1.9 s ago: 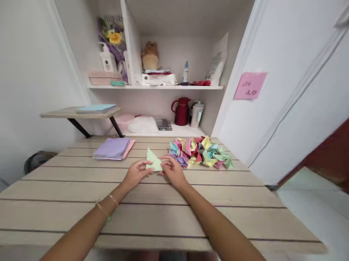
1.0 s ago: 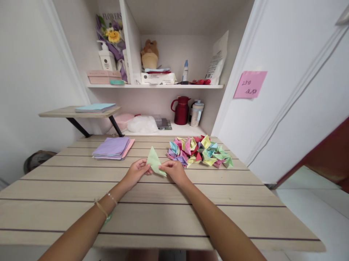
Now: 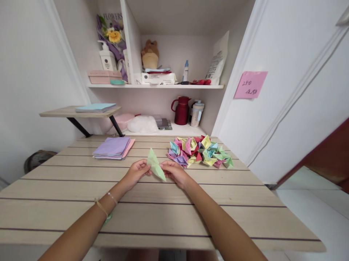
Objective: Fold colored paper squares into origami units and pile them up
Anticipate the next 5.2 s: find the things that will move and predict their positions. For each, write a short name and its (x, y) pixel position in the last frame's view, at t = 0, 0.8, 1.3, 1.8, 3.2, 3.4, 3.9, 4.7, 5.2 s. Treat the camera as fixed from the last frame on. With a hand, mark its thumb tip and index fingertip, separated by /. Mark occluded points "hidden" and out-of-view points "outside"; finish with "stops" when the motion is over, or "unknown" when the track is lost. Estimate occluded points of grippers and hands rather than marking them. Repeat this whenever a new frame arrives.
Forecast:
light green origami paper: (155, 165) (156, 165) (158, 168) (158, 180) (155, 162) (156, 163) (156, 178) (158, 176) (159, 170)
left hand: (151, 167)/(151, 167) (152, 168)/(153, 167) (152, 166)/(152, 170) (152, 166)/(155, 172) (149, 164)/(145, 159) (149, 165)/(147, 157) (154, 170)/(155, 166) (154, 172)/(150, 163) (153, 168)/(153, 172)
right hand: (160, 166)/(160, 168) (160, 166)/(160, 163) (159, 168)/(160, 167) (160, 173)/(151, 170) (160, 166)/(161, 157) (161, 164)/(160, 162) (156, 178)/(156, 160) (157, 174)/(156, 163) (159, 165)/(160, 168)

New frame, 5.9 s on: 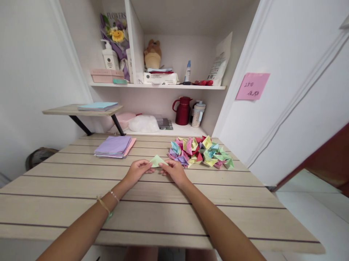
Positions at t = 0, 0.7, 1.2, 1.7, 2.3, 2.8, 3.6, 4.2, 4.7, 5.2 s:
light green origami paper: (156, 162) (153, 168) (155, 168) (158, 170) (158, 173) (157, 175) (158, 170) (156, 172) (155, 160) (156, 165)
left hand: (153, 165)/(152, 166) (153, 165)/(153, 165) (155, 167)/(155, 167) (157, 172)/(155, 166) (156, 169)/(157, 168) (156, 176)/(156, 162) (155, 170)/(154, 167) (154, 168)/(154, 170) stops
right hand: (160, 164)/(159, 167) (157, 172)/(157, 165) (159, 168)/(157, 164) (160, 169)/(158, 163) (162, 170)/(154, 164) (162, 173)/(151, 167) (160, 166)/(160, 167) (157, 171)/(158, 164) (157, 170)/(157, 169) (160, 165)/(160, 164)

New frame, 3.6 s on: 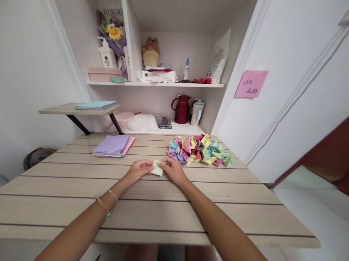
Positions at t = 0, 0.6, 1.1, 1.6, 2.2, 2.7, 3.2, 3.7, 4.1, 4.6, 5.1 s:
light green origami paper: (157, 168) (155, 171) (154, 159) (155, 164) (155, 168) (154, 166) (154, 167) stops
left hand: (154, 169)/(153, 166) (153, 166)/(153, 168) (151, 165)/(149, 161) (152, 165)/(153, 162) (155, 168)/(155, 164) (152, 164)/(153, 166) (153, 164)/(154, 165) (154, 167)/(153, 175) (156, 170)/(158, 171) (156, 172)/(156, 168) (155, 170)/(156, 171)
right hand: (159, 164)/(159, 165) (156, 169)/(157, 163) (156, 169)/(156, 168) (159, 164)/(158, 163) (158, 166)/(158, 163) (156, 169)/(155, 161) (157, 170)/(155, 162) (160, 172)/(156, 167) (159, 171)/(152, 166) (157, 173)/(151, 164) (158, 168)/(154, 167)

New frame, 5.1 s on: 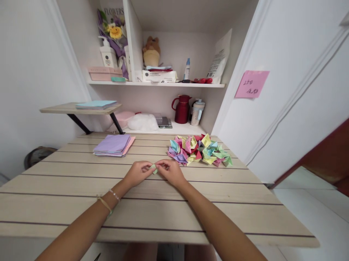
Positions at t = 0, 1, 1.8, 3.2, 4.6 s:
left hand: (155, 170)/(157, 170) (153, 170)/(158, 168) (152, 165)/(153, 162) (153, 165)/(150, 161) (119, 151)/(118, 152)
right hand: (158, 167)/(154, 166) (157, 170)/(156, 168) (158, 168)/(157, 168) (156, 166)/(155, 164) (182, 152)/(180, 147)

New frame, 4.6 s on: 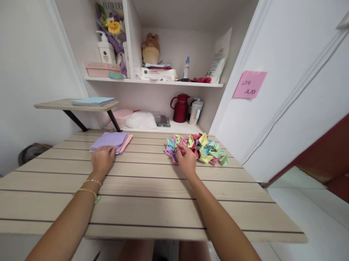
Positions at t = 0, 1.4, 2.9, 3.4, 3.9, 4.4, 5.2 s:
lavender paper square: (110, 140) (125, 138) (159, 148) (151, 154) (152, 150) (149, 150) (145, 154)
left hand: (116, 149)/(115, 149) (121, 148)/(122, 146) (149, 164)/(151, 155) (140, 156)/(139, 152) (142, 156)/(138, 155) (143, 155)/(141, 151) (148, 164)/(148, 159)
right hand: (179, 150)/(177, 145) (166, 158)/(166, 145) (171, 153)/(173, 158) (168, 158)/(165, 155) (166, 155)/(167, 155) (161, 158)/(158, 153) (155, 166)/(153, 160)

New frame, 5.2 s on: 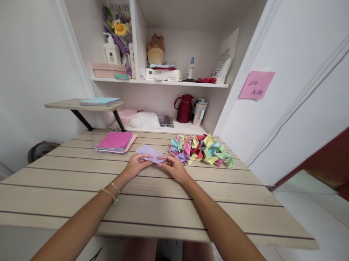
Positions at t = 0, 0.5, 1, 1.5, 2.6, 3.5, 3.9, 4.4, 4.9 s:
lavender paper square: (151, 154) (153, 153) (153, 151) (146, 144) (156, 156) (157, 163) (157, 163) (159, 160) (161, 167)
left hand: (153, 164)/(153, 158) (153, 161)/(149, 150) (152, 158)/(151, 161) (147, 155)/(149, 152) (154, 162)/(150, 155) (154, 166)/(153, 163) (154, 165)/(152, 163) (155, 166)/(153, 162) (155, 165)/(155, 166)
right hand: (160, 166)/(158, 160) (163, 161)/(163, 154) (161, 165)/(161, 164) (162, 164)/(164, 153) (165, 159)/(162, 162) (163, 160)/(162, 163) (162, 163)/(160, 164) (163, 161)/(163, 155) (163, 166)/(158, 165)

